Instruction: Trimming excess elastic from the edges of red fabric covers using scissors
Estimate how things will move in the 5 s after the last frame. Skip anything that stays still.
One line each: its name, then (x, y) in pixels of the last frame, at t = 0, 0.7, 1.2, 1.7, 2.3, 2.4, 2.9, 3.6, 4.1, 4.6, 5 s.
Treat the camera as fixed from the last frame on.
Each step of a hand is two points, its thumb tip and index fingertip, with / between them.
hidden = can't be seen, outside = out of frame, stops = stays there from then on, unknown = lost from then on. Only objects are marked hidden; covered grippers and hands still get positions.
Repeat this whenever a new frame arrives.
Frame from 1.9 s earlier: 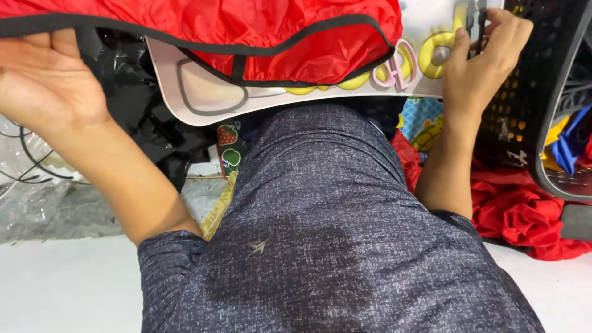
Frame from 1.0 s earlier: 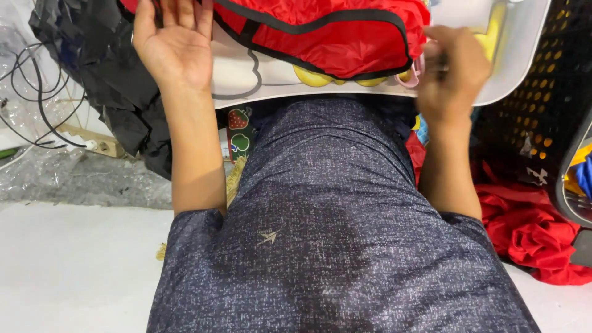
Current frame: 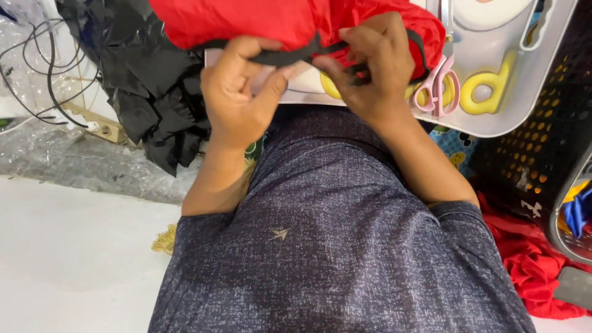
red fabric cover with black elastic trim: (296, 26) (287, 46) (266, 60) (276, 64) (311, 46) (314, 49) (312, 51) (320, 38) (328, 46) (330, 48) (330, 51)
black thread snips: (361, 70) (362, 59) (389, 39) (383, 23) (368, 60) (377, 58) (391, 58) (354, 105) (378, 102) (394, 102) (407, 101)
left hand: (292, 73)/(276, 47) (208, 26)/(196, 26) (48, 6)/(69, 34) (141, 1)/(154, 28) (283, 83)/(283, 78) (279, 84)/(279, 78) (276, 95)/(278, 85) (313, 70)/(316, 72) (285, 66)/(282, 86) (284, 77)/(275, 92) (286, 78)/(277, 92)
right hand: (323, 51)/(346, 31) (347, 50)/(346, 42) (354, 78)/(359, 47) (351, 48)/(352, 26) (332, 75)/(335, 73) (344, 75)/(346, 72) (358, 73)/(362, 70) (335, 69)/(348, 57) (367, 64)/(383, 73) (387, 70)/(401, 80) (399, 78)/(414, 85)

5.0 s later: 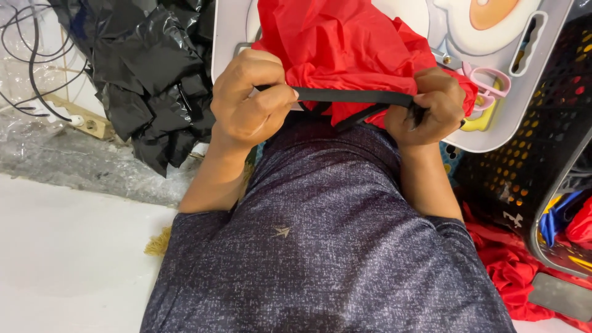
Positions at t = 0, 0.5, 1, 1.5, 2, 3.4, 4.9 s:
red fabric cover with black elastic trim: (347, 56) (347, 59) (355, 75) (388, 55) (364, 62) (370, 39) (361, 46)
black thread snips: (415, 113) (441, 85) (457, 82) (458, 88) (467, 84) (395, 114) (441, 115)
left hand: (300, 79)/(291, 93) (385, 215)/(412, 228) (409, 275)/(454, 303) (394, 113)/(393, 80) (298, 55)/(300, 50) (355, 85)/(365, 67) (269, 53)/(270, 67)
right hand: (409, 89)/(424, 98) (423, 85)/(432, 55) (433, 76)/(438, 56) (436, 84)/(458, 74) (426, 75)/(440, 77) (373, 72)/(386, 72) (447, 84)/(450, 77)

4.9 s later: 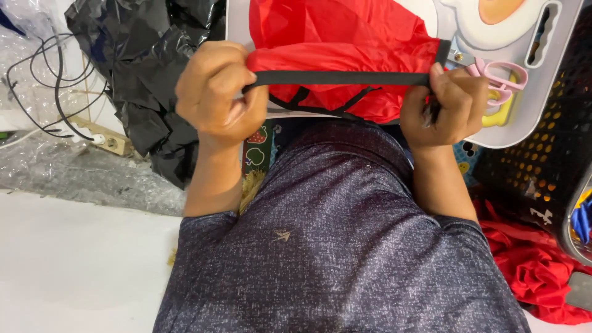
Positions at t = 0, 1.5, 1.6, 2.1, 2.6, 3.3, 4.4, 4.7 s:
red fabric cover with black elastic trim: (342, 51) (332, 45) (329, 42) (327, 40) (330, 40) (330, 43) (334, 42) (343, 44)
black thread snips: (431, 111) (430, 63) (416, 70) (366, 72) (366, 75) (366, 78) (388, 115) (388, 116)
left hand: (255, 64)/(254, 78) (333, 68)/(328, 65) (332, 70)/(329, 64) (337, 78)/(332, 70) (338, 81)/(330, 74) (338, 84)/(331, 77) (342, 90)/(340, 75) (345, 79)/(343, 57)
right hand: (435, 80)/(435, 74) (414, 72)/(425, 33) (400, 69)/(422, 37) (368, 73)/(373, 53) (366, 75)/(371, 55) (364, 82)/(372, 59) (363, 68)/(365, 66) (363, 74)/(372, 70)

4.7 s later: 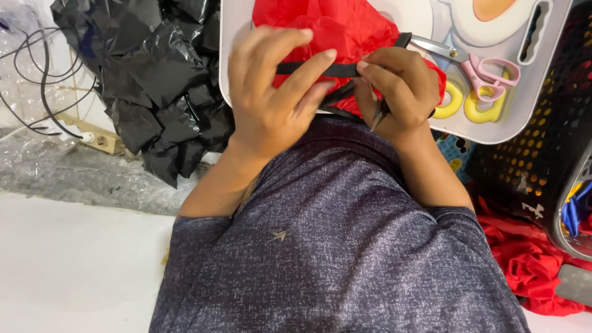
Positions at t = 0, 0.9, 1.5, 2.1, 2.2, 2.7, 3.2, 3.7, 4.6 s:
red fabric cover with black elastic trim: (333, 42) (336, 48) (345, 48) (316, 65) (313, 63) (350, 35) (343, 49) (341, 49) (335, 53)
black thread snips: (380, 113) (403, 116) (415, 95) (441, 72) (440, 77) (385, 118) (407, 125) (422, 123) (443, 91)
left hand: (337, 77)/(332, 55) (303, 58)/(315, 66) (334, 70)/(327, 60) outside/(255, 26) outside/(274, 16) (341, 69)/(345, 58) (295, 53)/(293, 72) (293, 53)/(291, 65) (292, 42)/(289, 55)
right hand: (355, 72)/(363, 67) (399, 72)/(406, 77) (375, 65)/(386, 69) (402, 54)/(405, 56) (403, 51)/(407, 54) (367, 61)/(384, 58) (415, 63)/(413, 81) (420, 74)/(421, 75) (421, 47)/(423, 47)

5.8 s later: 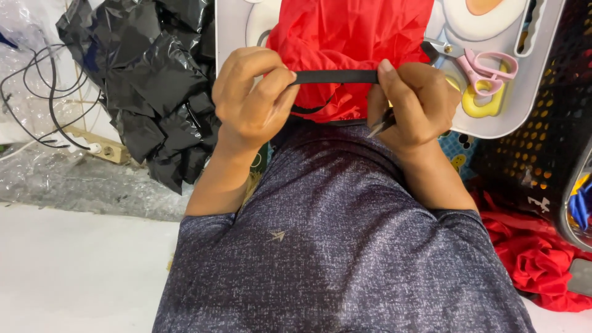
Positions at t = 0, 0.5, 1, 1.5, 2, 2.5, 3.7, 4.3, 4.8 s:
red fabric cover with black elastic trim: (347, 51) (343, 54) (346, 51) (342, 56) (341, 54) (357, 38) (354, 49) (350, 48) (349, 51)
black thread snips: (383, 122) (401, 125) (408, 95) (425, 86) (413, 90) (363, 119) (439, 72) (452, 53) (389, 58)
left hand: (293, 64)/(291, 78) (275, 65)/(274, 79) (304, 72)/(304, 78) (287, 64)/(288, 83) (303, 73)/(303, 84) (334, 89)/(332, 80) (281, 78)/(283, 88) (288, 97)/(291, 96) (309, 87)/(318, 83)
right hand: (386, 65)/(384, 68) (403, 64)/(403, 75) (380, 69)/(380, 68) (396, 63)/(394, 67) (381, 65)/(385, 69) (338, 81)/(345, 66) (408, 56)/(409, 57) (416, 44)/(416, 46) (360, 57)/(361, 44)

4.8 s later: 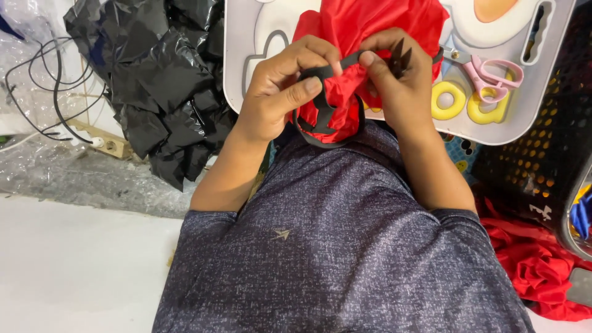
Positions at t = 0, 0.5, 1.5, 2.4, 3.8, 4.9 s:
red fabric cover with black elastic trim: (361, 51) (384, 37) (387, 34) (383, 38) (375, 48) (367, 49)
black thread snips: (400, 59) (375, 84) (352, 83) (364, 82) (357, 90) (385, 83)
left hand: (321, 86)/(330, 81) (333, 74)/(340, 67) (342, 79)/(344, 72) (352, 83)/(344, 77) (354, 103)/(346, 92) (349, 103)/(338, 92)
right hand: (370, 57)/(372, 45) (366, 92)/(385, 61) (351, 95)/(368, 77) (360, 93)/(375, 70) (364, 103)/(372, 82) (376, 90)/(385, 68)

